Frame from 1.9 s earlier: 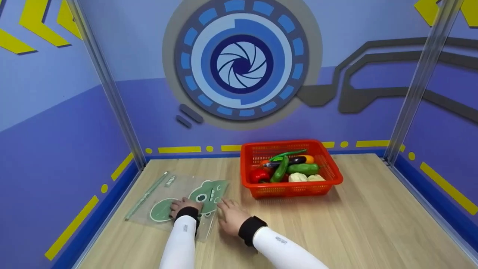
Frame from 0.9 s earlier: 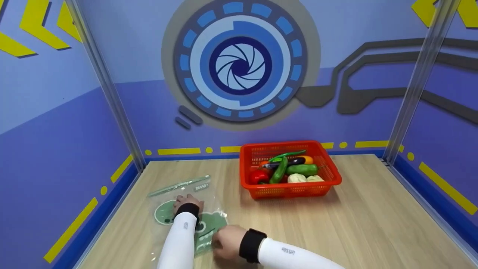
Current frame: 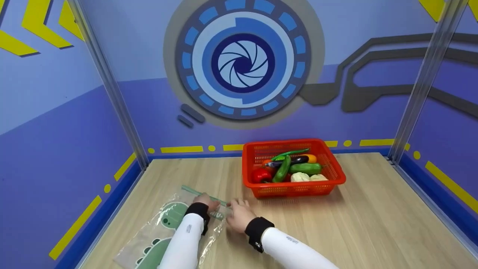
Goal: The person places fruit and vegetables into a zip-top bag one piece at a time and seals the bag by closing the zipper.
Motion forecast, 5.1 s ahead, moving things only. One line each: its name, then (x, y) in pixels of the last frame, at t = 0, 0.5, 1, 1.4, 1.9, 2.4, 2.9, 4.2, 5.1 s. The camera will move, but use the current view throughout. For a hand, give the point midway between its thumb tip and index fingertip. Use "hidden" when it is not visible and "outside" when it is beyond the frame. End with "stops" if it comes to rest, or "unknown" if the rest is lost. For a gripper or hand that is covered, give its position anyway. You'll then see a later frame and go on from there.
clear zip-top bag with green dinosaur print: (172, 235) (170, 235) (173, 233) (181, 231) (184, 230) (187, 228) (188, 225) (194, 221) (209, 214)
red plastic basket: (292, 168) (292, 168) (292, 168) (292, 168) (292, 168) (292, 168) (292, 168) (293, 174) (296, 200)
left hand: (216, 203) (221, 207) (218, 209) (219, 202) (217, 202) (208, 198) (213, 192) (217, 182) (237, 177)
right hand: (231, 214) (231, 227) (231, 222) (225, 216) (224, 214) (233, 220) (239, 203) (280, 196) (279, 231)

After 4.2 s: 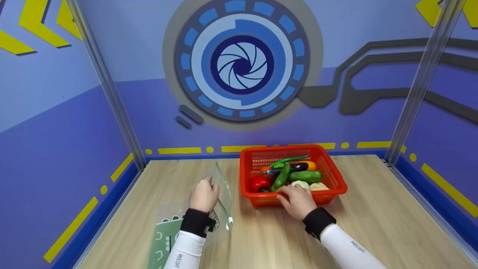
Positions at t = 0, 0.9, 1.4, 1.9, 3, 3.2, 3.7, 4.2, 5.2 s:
clear zip-top bag with green dinosaur print: (193, 223) (208, 216) (209, 216) (209, 217) (208, 217) (208, 217) (208, 217) stops
red plastic basket: (291, 176) (295, 202) (295, 206) stops
purple eggplant: (288, 169) (288, 169) (288, 169) (288, 169) (283, 197) (281, 197) (283, 182) (259, 178) (244, 193)
left hand: (216, 184) (236, 178) (237, 179) (237, 179) (236, 180) (236, 179) (236, 179) (235, 179) (241, 180)
right hand: (279, 197) (278, 233) (281, 220) (296, 179) (292, 195) (288, 199) (287, 188) (270, 181) (245, 198)

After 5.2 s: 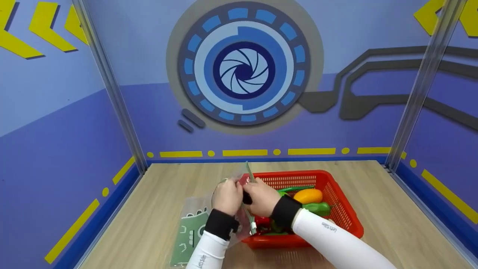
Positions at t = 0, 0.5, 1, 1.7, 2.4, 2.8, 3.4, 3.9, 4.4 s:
long green pepper: (283, 215) (283, 215) (283, 215) (283, 215) (283, 215) (283, 215) (282, 217) (282, 214) (290, 186)

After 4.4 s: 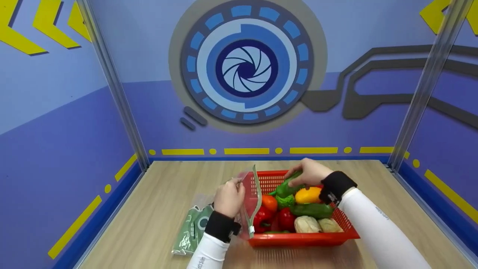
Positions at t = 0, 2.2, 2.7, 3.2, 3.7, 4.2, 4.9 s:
right hand: (289, 185) (240, 198) (253, 191) (274, 188) (295, 200) (297, 211) (294, 199)

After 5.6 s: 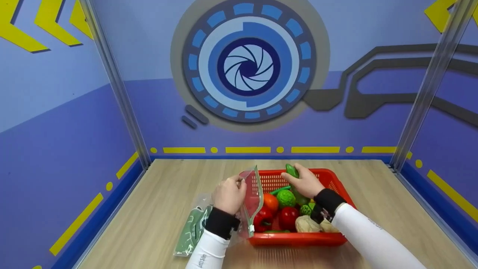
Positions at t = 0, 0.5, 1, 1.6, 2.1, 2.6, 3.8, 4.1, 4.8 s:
green cucumber: (297, 184) (270, 177) (254, 191) (251, 189) (249, 196) hidden hidden hidden hidden
right hand: (288, 178) (268, 163) (255, 175) (248, 184) (243, 201) unknown

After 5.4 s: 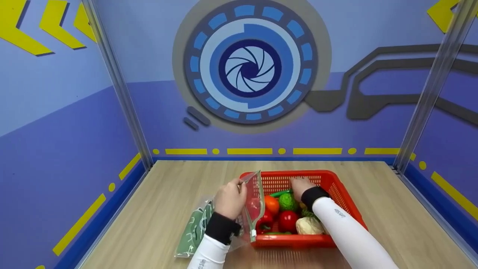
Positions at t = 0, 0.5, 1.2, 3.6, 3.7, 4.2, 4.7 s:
thin green chili pepper: (288, 191) (289, 184) (292, 165) hidden hidden hidden hidden
right hand: (296, 191) (293, 187) (295, 167) (245, 200) (246, 199) (264, 192) (278, 199)

